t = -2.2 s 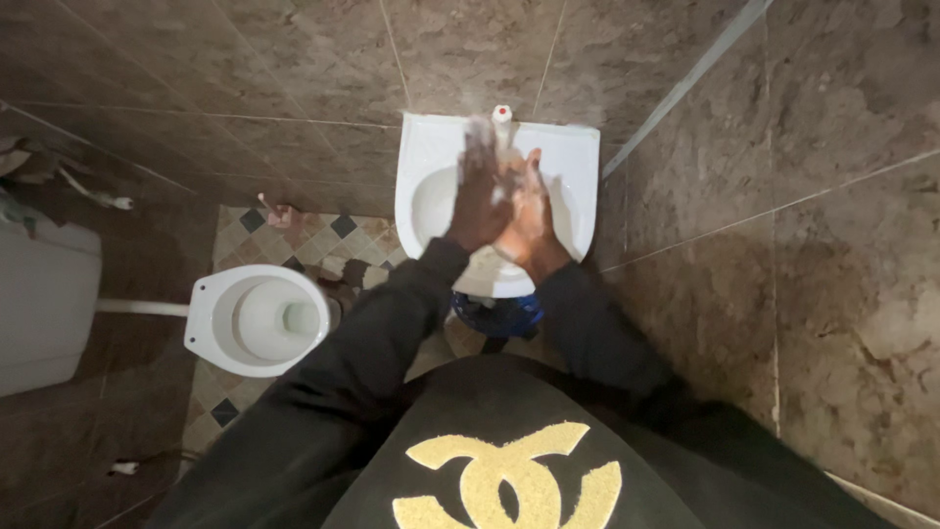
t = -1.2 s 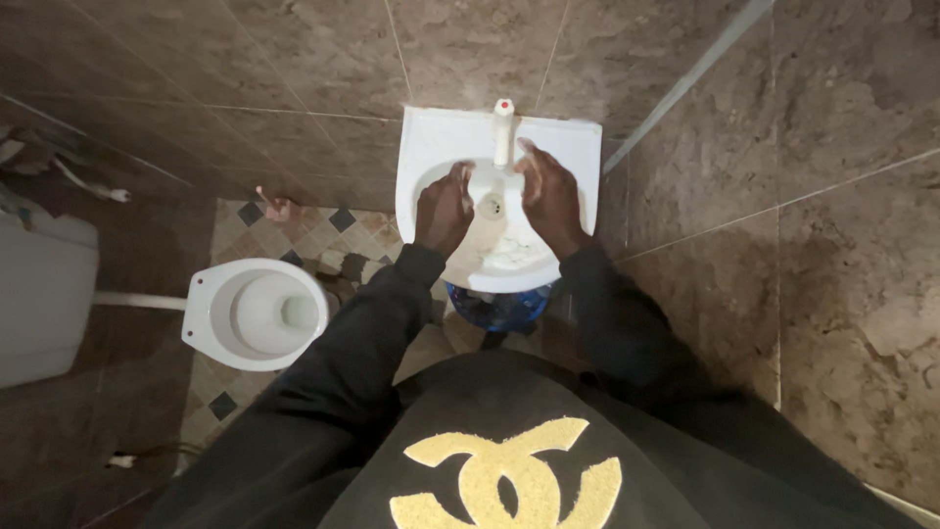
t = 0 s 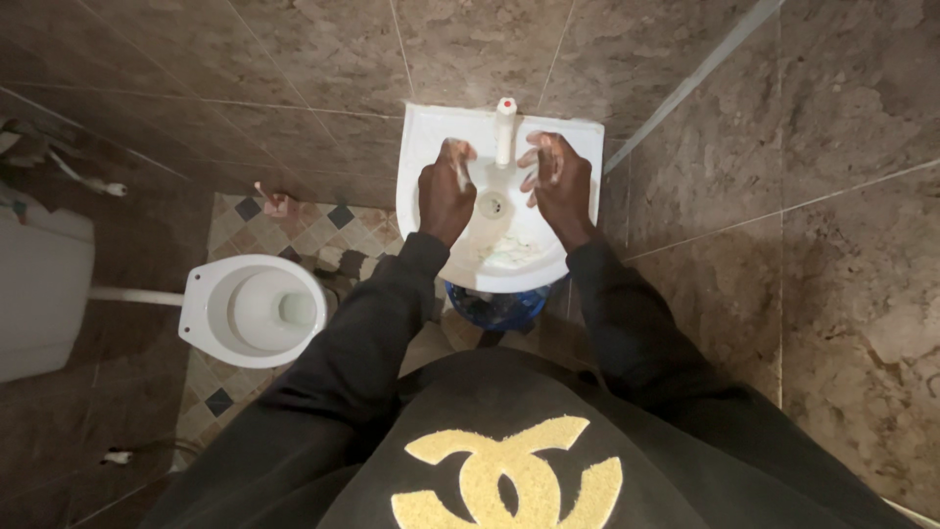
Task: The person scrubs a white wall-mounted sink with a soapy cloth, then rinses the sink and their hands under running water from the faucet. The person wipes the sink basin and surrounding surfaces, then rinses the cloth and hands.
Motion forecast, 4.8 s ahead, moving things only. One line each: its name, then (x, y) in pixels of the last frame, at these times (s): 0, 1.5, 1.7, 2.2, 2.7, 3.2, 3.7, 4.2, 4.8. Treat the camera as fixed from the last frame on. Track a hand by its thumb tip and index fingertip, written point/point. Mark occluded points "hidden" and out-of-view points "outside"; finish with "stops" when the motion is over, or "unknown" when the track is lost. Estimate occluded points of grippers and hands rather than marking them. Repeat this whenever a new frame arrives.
white soapy cloth: (508, 253) (508, 253) (508, 253) (508, 253) (491, 256) (503, 246) (542, 224) (569, 213) (571, 209)
left hand: (464, 160)/(468, 152) (465, 170)/(467, 155) (467, 188)/(464, 139) (465, 209)/(455, 152) (462, 215)/(458, 170) (465, 212)/(460, 166) (463, 185)/(446, 141) (467, 202)/(462, 147) (479, 210)/(475, 131)
right hand: (539, 145)/(531, 149) (544, 151)/(544, 164) (534, 180)/(526, 159) (474, 241)/(487, 193) (484, 275)/(469, 264) (496, 238)/(496, 233) (543, 182)/(550, 166) (578, 143)/(571, 144) (552, 185)/(532, 128)

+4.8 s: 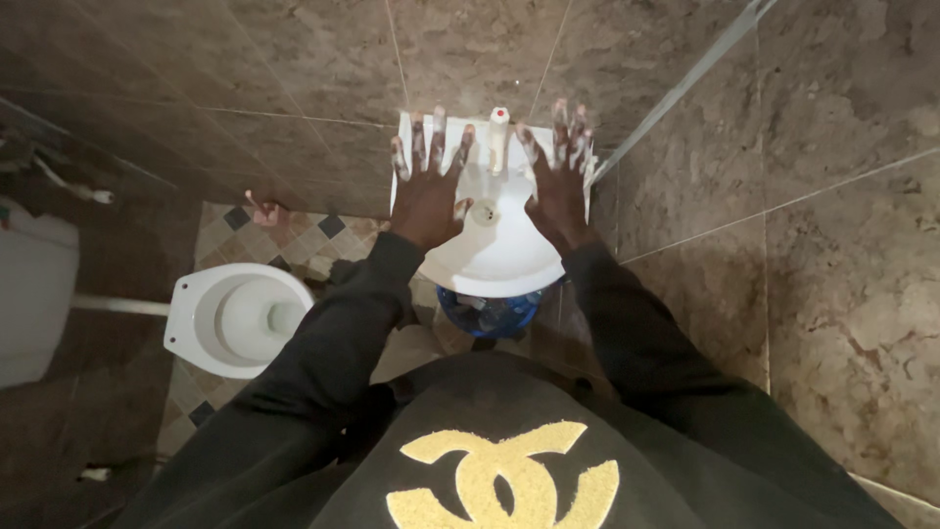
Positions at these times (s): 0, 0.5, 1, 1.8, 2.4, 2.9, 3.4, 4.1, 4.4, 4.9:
white soapy cloth: (558, 162) (551, 158) (540, 163) (533, 192) (463, 278) (501, 265) (549, 235) (538, 251) (467, 271) (463, 273)
left hand: (471, 204)/(467, 126) (470, 205)/(462, 131) (471, 229)/(469, 185) (470, 301)/(459, 265) (468, 298)/(450, 258) (464, 300)/(448, 256) (456, 304)/(442, 258) (443, 299)/(444, 256) stops
right hand: (541, 180)/(521, 124) (539, 177)/(542, 115) (559, 148)/(565, 137) (537, 204)/(540, 183) (468, 282)/(458, 267) (492, 278)/(496, 274) (528, 269)/(537, 253) (518, 275)/(525, 269) (478, 279)/(484, 269) (473, 290)/(472, 278)

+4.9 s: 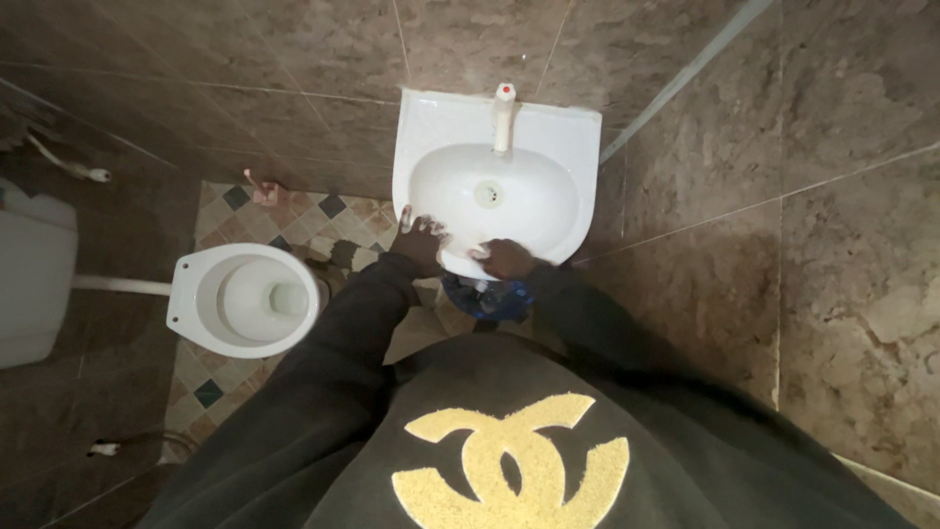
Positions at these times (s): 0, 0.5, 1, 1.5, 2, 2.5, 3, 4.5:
white soapy cloth: (470, 250) (541, 228) (552, 219) (530, 236) (464, 251) (469, 251) (532, 238) (462, 250)
right hand: (479, 267)/(479, 256) (513, 250)/(520, 243) (527, 248)/(536, 243) (507, 253)/(517, 244) (481, 266)/(481, 257) (486, 263)/(489, 254) (507, 253)/(517, 249) (473, 262)/(481, 255)

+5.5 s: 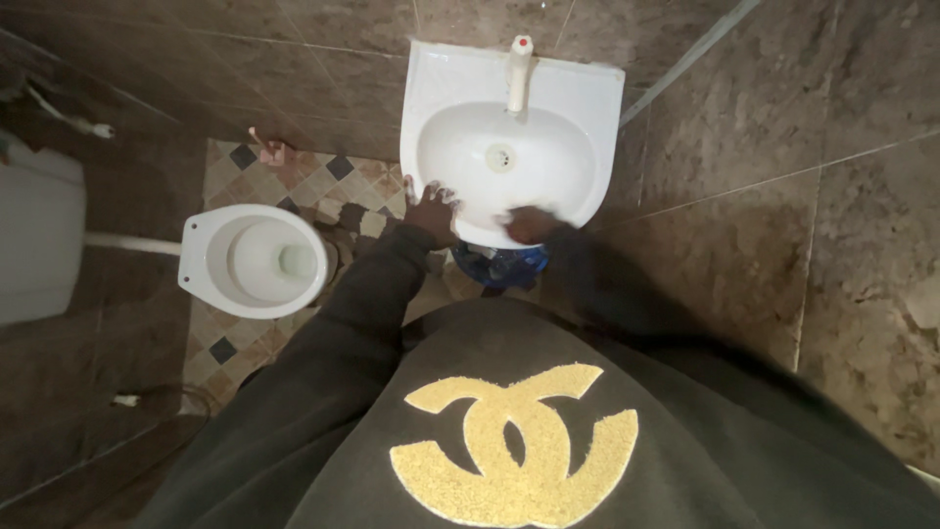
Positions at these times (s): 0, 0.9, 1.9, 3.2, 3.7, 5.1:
white soapy cloth: (514, 216) (583, 202) (609, 139) (540, 99) (524, 98) (484, 79)
left hand: (454, 238)/(458, 202) (463, 244)/(459, 202) (487, 246)/(467, 200) (484, 242)/(468, 196) (480, 193)/(465, 167) (480, 124)/(500, 77)
right hand: (501, 224)/(502, 214) (540, 212)/(560, 192) (585, 174)/(604, 129) (523, 138)/(525, 105) (511, 134)/(512, 98) (550, 194)/(585, 157)

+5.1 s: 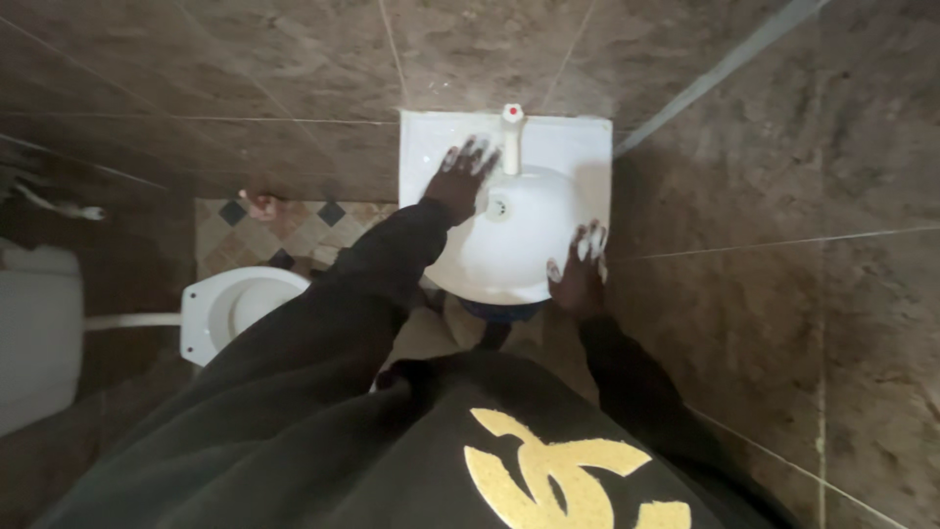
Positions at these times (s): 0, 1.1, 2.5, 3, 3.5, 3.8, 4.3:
white soapy cloth: (477, 156) (446, 171) (470, 182) (467, 241) (468, 255) (440, 218) (514, 176)
left hand: (475, 198)/(493, 154) (445, 194)/(460, 175) (466, 174)/(480, 171) (469, 255)/(468, 255) (459, 267)/(455, 259) (449, 289)/(447, 266) (445, 289)/(450, 260)
right hand: (550, 264)/(583, 227) (545, 279)/(555, 266) (538, 286)/(537, 286) (533, 285)/(537, 289) (468, 270)/(463, 260) (443, 234)/(437, 209) (505, 172)/(532, 166)

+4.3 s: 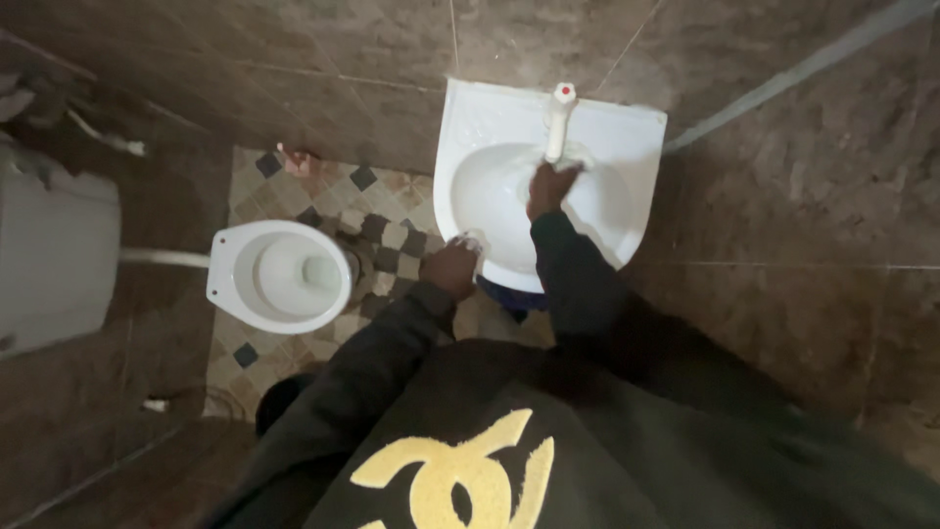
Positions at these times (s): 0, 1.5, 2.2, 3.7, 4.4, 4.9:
white soapy cloth: (555, 166) (519, 266) (586, 256) (532, 245) stops
left hand: (470, 282)/(478, 253) (488, 285)/(479, 270) (489, 282)/(486, 272) (477, 126)/(497, 142) (483, 139)/(496, 144) (503, 144)/(510, 143)
right hand: (546, 159)/(576, 155) (534, 282)/(544, 276) (576, 275)/(577, 268) (559, 74)/(587, 71) (572, 78)/(593, 72) (562, 82)/(580, 71)

